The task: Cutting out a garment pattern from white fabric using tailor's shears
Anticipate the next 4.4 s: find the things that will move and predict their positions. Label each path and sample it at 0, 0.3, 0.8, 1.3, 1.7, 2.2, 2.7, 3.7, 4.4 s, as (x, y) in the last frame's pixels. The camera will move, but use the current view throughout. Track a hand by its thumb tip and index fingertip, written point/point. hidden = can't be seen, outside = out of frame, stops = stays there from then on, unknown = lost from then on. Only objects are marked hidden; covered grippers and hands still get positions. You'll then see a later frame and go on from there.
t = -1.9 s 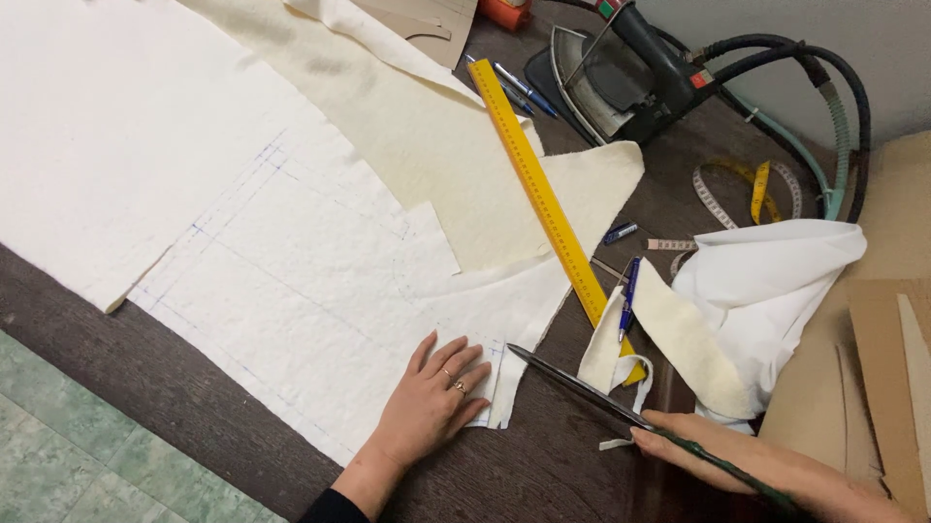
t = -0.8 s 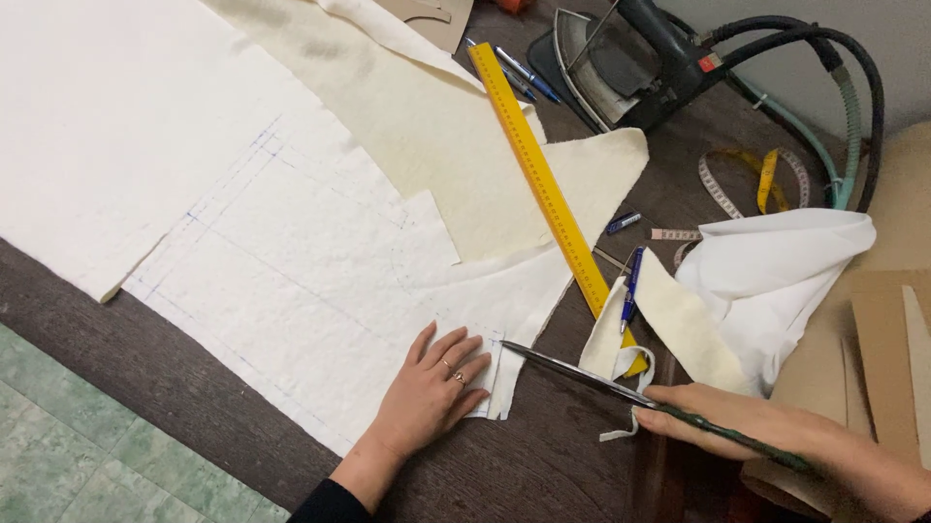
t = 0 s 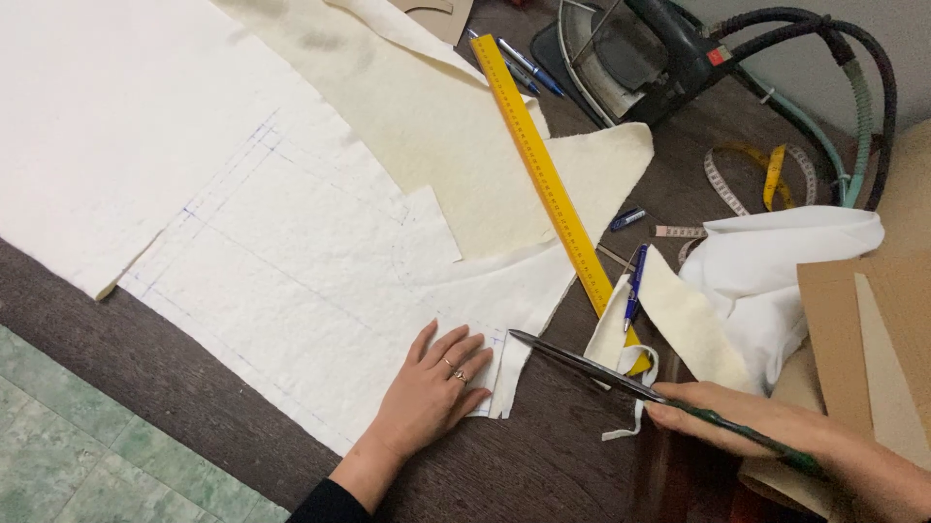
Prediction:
green-handled tailor's shears: (655, 397) (651, 398) (712, 410) outside outside (636, 403) (654, 392) (654, 397) (648, 393)
brown cardboard pattern sheet with pale strip: (870, 356) (870, 356) outside outside outside hidden hidden hidden hidden
right hand: (653, 415)/(651, 421) (648, 417)/(647, 425) (702, 438)/(718, 433) (915, 425)/(918, 403) outside (626, 422)/(648, 424) (656, 412)/(647, 401) (652, 413)/(659, 434) (640, 409)/(654, 425)

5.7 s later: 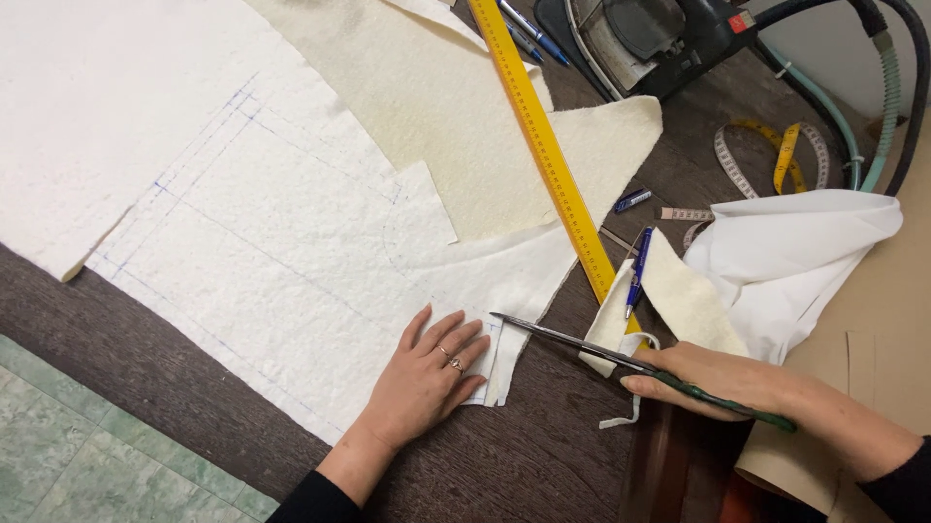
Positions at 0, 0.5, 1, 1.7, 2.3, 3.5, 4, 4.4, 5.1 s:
green-handled tailor's shears: (640, 368) (641, 368) (653, 374) (655, 377) (651, 374) (632, 371) (662, 383) (669, 390) (654, 418)
left hand: (486, 378)/(485, 339) (486, 377)/(486, 341) (486, 377)/(485, 340) (486, 377)/(485, 340) (486, 377)/(487, 341) (485, 378)/(490, 344) (485, 379)/(491, 344) (486, 379)/(491, 337) (489, 398)/(497, 339)
right hand: (628, 385)/(656, 394) (626, 386)/(660, 396) (646, 394)/(663, 407) (649, 398)/(667, 411) (642, 393)/(665, 406) (616, 386)/(651, 395) (653, 400)/(687, 414) (654, 402)/(685, 425) (635, 426)/(676, 457)

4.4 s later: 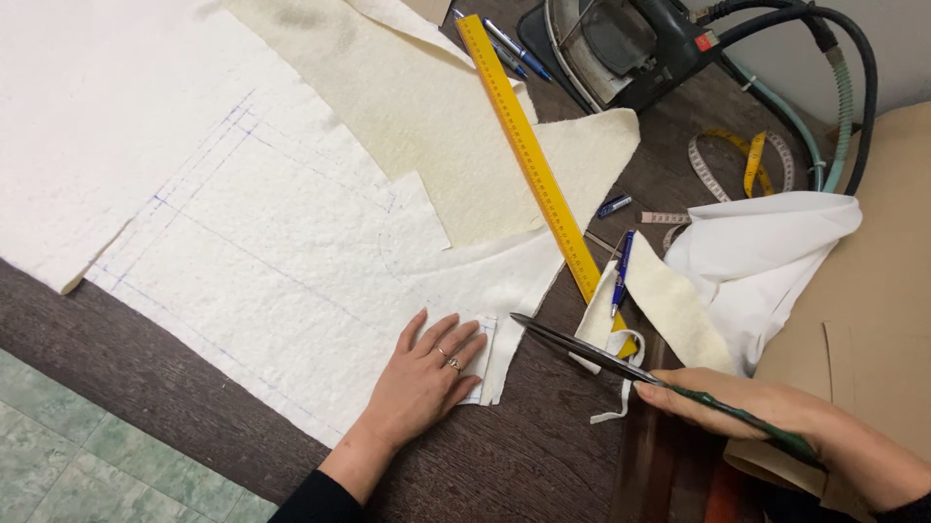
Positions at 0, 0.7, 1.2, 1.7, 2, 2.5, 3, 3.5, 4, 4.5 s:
green-handled tailor's shears: (655, 382) (641, 409) (635, 392) (621, 390) (623, 384) (620, 373) (622, 373) (622, 366) (619, 367) (603, 368)
left hand: (481, 378)/(485, 337) (484, 397)/(491, 339) (478, 374)/(475, 338) stops
right hand: (641, 394)/(671, 415) (623, 418)/(663, 445) (625, 401)/(655, 430) (616, 406)/(648, 425) (612, 392)/(637, 420) (612, 370)/(636, 417) (615, 367)/(634, 416) (613, 368)/(657, 405) (614, 381)/(634, 398) (594, 383)/(618, 396)

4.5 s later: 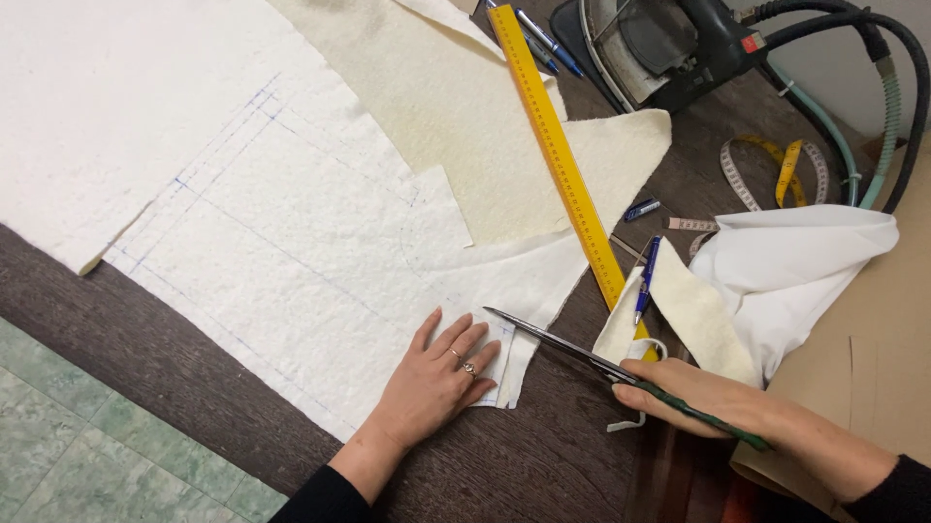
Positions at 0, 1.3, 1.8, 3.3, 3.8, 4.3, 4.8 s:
green-handled tailor's shears: (626, 376) (631, 380) (613, 372) (635, 406) (608, 408) (591, 378) (597, 376)
left hand: (497, 382)/(497, 345) (497, 382)/(486, 343) (496, 382)/(480, 347) (496, 381)/(477, 346) (514, 376)/(514, 320) (522, 378)/(517, 317) (522, 376)/(524, 320)
right hand: (615, 391)/(639, 406) (622, 395)/(639, 407) (595, 383)/(624, 399) (636, 417)/(635, 452) (603, 411)/(596, 450) (582, 383)/(579, 417) (582, 375)/(581, 408)

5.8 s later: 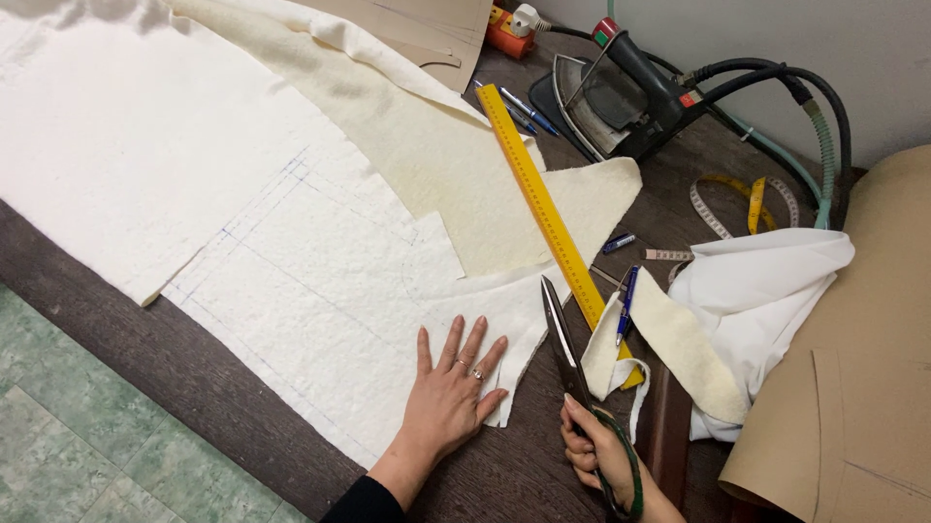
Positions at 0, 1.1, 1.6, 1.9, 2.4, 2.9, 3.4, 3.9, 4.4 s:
green-handled tailor's shears: (583, 395) (584, 396) (584, 396) (586, 397) (596, 456) (606, 481) (610, 477) (607, 465) (591, 441)
right hand: (567, 393)/(569, 427) (568, 396)/(569, 427) (569, 395)/(570, 427) (569, 396)/(571, 429) (587, 460)/(595, 508) (602, 493)/outside (607, 490)/outside (596, 475)/(606, 521) (583, 440)/(580, 479)

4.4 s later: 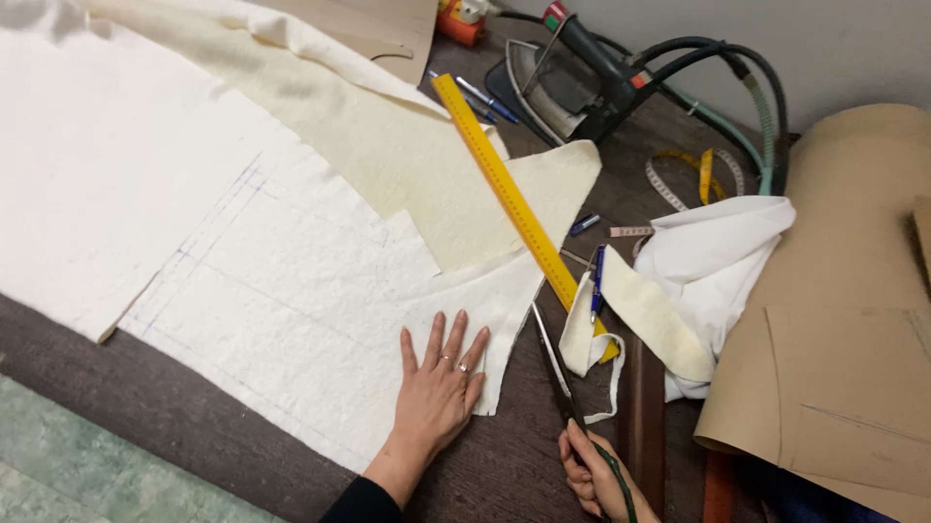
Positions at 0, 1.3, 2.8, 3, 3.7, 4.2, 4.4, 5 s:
green-handled tailor's shears: (575, 417) (560, 467) (463, 484) (465, 471) stops
left hand: (487, 374)/(488, 328) (455, 374)/(476, 345) (452, 382)/(474, 356) stops
right hand: (567, 417)/(567, 454) outside/(556, 469) (442, 507)/(465, 495) outside/(451, 478) (395, 522)/(452, 462) outside/(451, 468) (406, 522)/(451, 462) (434, 496)/(458, 461)

